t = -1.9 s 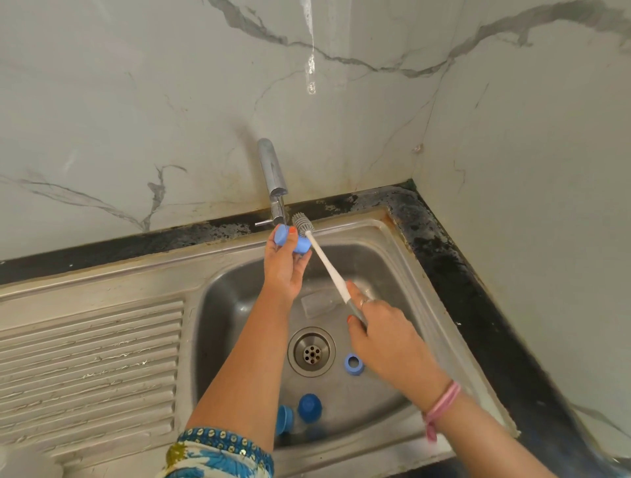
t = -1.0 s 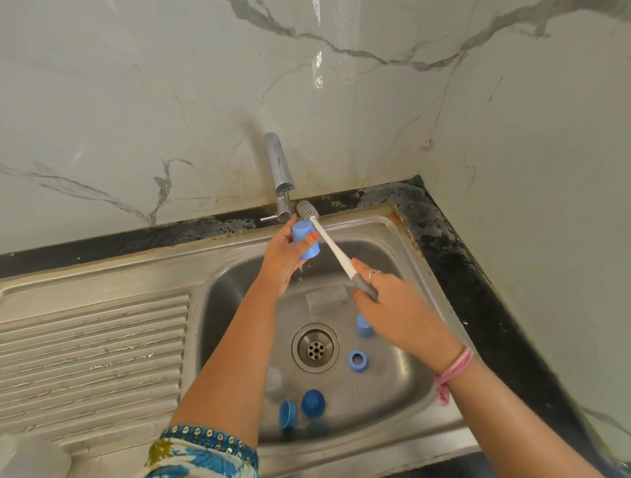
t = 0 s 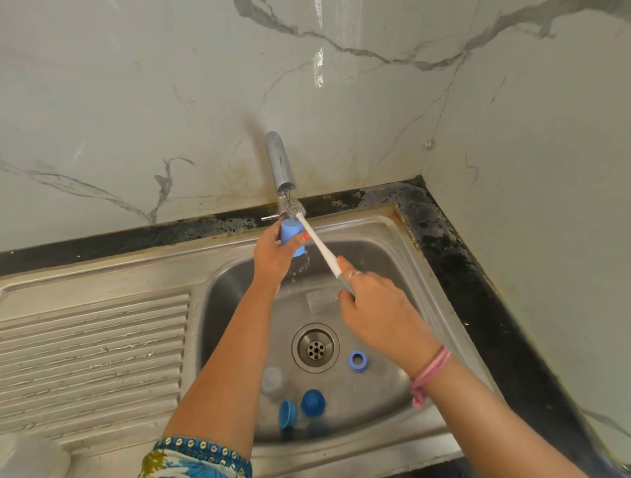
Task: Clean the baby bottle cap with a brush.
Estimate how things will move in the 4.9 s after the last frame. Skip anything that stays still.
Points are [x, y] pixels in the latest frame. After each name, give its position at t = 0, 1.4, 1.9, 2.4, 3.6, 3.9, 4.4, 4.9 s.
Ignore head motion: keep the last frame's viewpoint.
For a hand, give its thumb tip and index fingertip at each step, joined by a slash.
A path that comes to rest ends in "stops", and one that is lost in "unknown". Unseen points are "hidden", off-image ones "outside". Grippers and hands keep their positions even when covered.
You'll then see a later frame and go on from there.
white and grey bottle brush: [329, 260] [333, 280] [342, 297] [353, 294] [359, 278] [348, 300] [355, 278] [350, 285]
left hand: [304, 233]/[292, 224] [281, 227]/[283, 229] [272, 231]/[282, 233] [287, 223]/[297, 236] [289, 229]/[298, 232] [290, 218]/[291, 225] [301, 217]/[296, 227] [283, 218]/[296, 223]
right hand: [342, 283]/[338, 246] [345, 307]/[343, 265] [363, 325]/[349, 282] [365, 310]/[350, 288] [399, 308]/[369, 268] [361, 318]/[348, 292] [396, 304]/[366, 264] [365, 306]/[353, 274]

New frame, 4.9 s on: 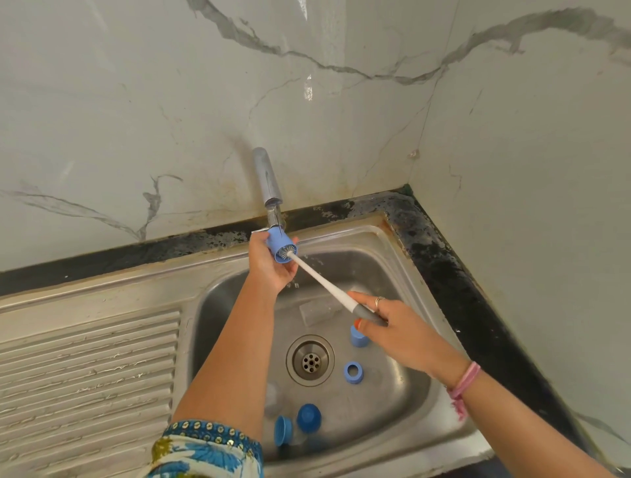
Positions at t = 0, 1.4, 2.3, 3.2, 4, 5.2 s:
light blue bottle cap: [280, 243] [288, 245] [285, 245] [287, 243] [263, 242] [270, 255]
white and grey bottle brush: [340, 297] [332, 281] [330, 280] [327, 285] [322, 298] [359, 277]
left hand: [272, 231]/[286, 236] [284, 240]/[288, 238] [280, 235]/[290, 237] [290, 237]/[285, 235] [259, 242]/[268, 237] [271, 243]/[275, 251]
right hand: [355, 317]/[342, 286] [344, 299]/[339, 268] [338, 296]/[337, 268] [339, 306]/[332, 276] [335, 318]/[326, 288] [419, 311]/[376, 275]

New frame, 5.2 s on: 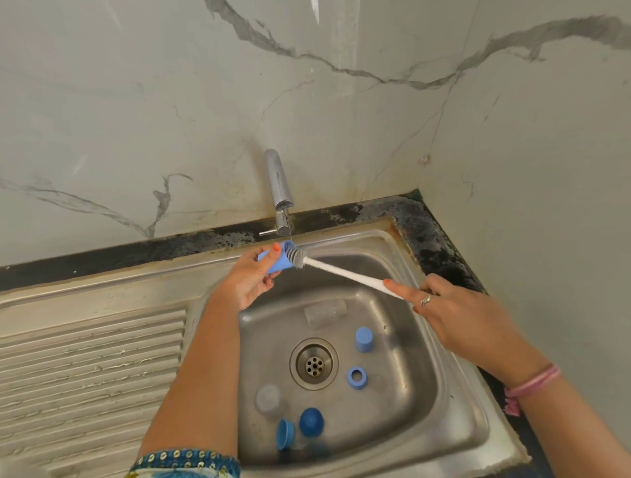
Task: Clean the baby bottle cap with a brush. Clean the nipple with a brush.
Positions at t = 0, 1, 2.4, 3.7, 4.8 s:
light blue bottle cap: [277, 257] [278, 259] [220, 359] outside outside
white and grey bottle brush: [368, 282] [361, 317] [352, 358] outside [408, 352]
left hand: [279, 245]/[282, 253] [282, 247]/[283, 248] [235, 364]/[205, 348] outside/[80, 451] [333, 371]/[336, 359]
right hand: [428, 318]/[385, 281] [381, 336]/[367, 312] [377, 387]/[364, 354] outside [430, 381]/[419, 354]

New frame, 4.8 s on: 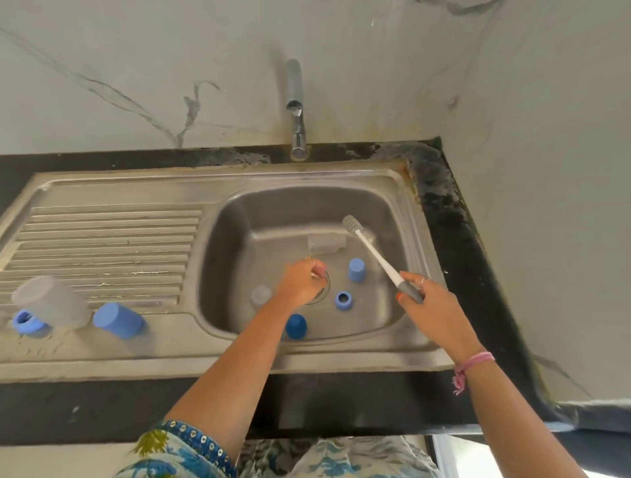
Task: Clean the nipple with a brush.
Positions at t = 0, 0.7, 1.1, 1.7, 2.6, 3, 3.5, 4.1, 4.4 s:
white and grey bottle brush: [387, 268] [372, 255] [378, 255] [365, 226] [355, 221] [349, 224] [355, 228] [338, 233] [335, 233]
clear bottle nipple: hidden hidden hidden hidden [302, 190] [294, 179] [299, 185] [302, 165] [304, 153]
left hand: [320, 280]/[325, 272] [353, 317]/[350, 305] [367, 309]/[362, 304] [309, 185]/[309, 140] [314, 191]/[308, 175] [289, 172]/[293, 179] [306, 174]/[301, 180] [300, 162]/[306, 177] [307, 141]/[308, 149]
right hand: [400, 293]/[398, 272] [381, 277]/[380, 257] [384, 277]/[385, 258] [369, 249]/[374, 234] [358, 244]/[363, 228] [360, 246]/[361, 234] [387, 270]/[378, 236] [346, 259]/[351, 239] [344, 238]/[324, 240]

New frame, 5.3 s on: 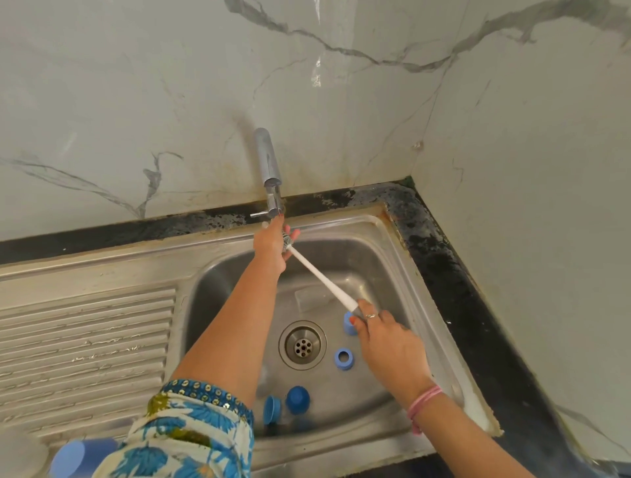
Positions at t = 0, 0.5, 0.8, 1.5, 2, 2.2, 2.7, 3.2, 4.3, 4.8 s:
white and grey bottle brush: [337, 294] [340, 299] [349, 307] [351, 301] [356, 271] [341, 279] [328, 291] [329, 284] [328, 276] [324, 282]
clear bottle nipple: hidden hidden [290, 223] [286, 232] [272, 236] [282, 227] [276, 239] [280, 238] [279, 233] [278, 233]
left hand: [285, 216]/[287, 223] [286, 224]/[291, 233] [287, 211]/[291, 222] [280, 225]/[289, 228] [295, 224]/[272, 230] [284, 220]/[279, 231] [269, 236]/[279, 247] [265, 232]/[271, 235] [277, 237]/[284, 232] [281, 222]/[276, 223]
right hand: [354, 321]/[361, 301] [352, 326]/[364, 319] [358, 313]/[351, 334] [362, 308]/[353, 327] [365, 296]/[360, 278] [352, 306]/[351, 281] [339, 314]/[339, 288] [339, 305]/[341, 280] [336, 299]/[340, 274] [332, 305]/[334, 283]

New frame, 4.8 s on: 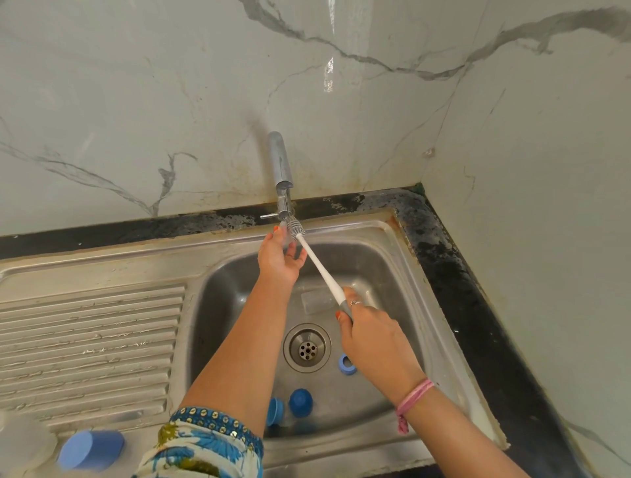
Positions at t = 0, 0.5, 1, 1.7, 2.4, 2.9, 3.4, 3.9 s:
white and grey bottle brush: [331, 285] [331, 284] [332, 273] [333, 283] [335, 274] [337, 283] [353, 283] [356, 294]
clear bottle nipple: [287, 235] [285, 236] [294, 236] [287, 230] [302, 240] [290, 233] stops
left hand: [290, 224]/[285, 225] [284, 224]/[284, 226] [298, 229]/[301, 228] [282, 219]/[292, 222] [294, 227]/[300, 232] [288, 219]/[291, 229] [298, 239]/[279, 224] [294, 229]/[286, 231]
right hand: [339, 309]/[341, 286] [341, 308]/[343, 286] [339, 294]/[343, 273] [339, 308]/[343, 273] [342, 296]/[344, 265] [345, 308]/[345, 276] [361, 309]/[360, 277] [363, 314]/[358, 304]

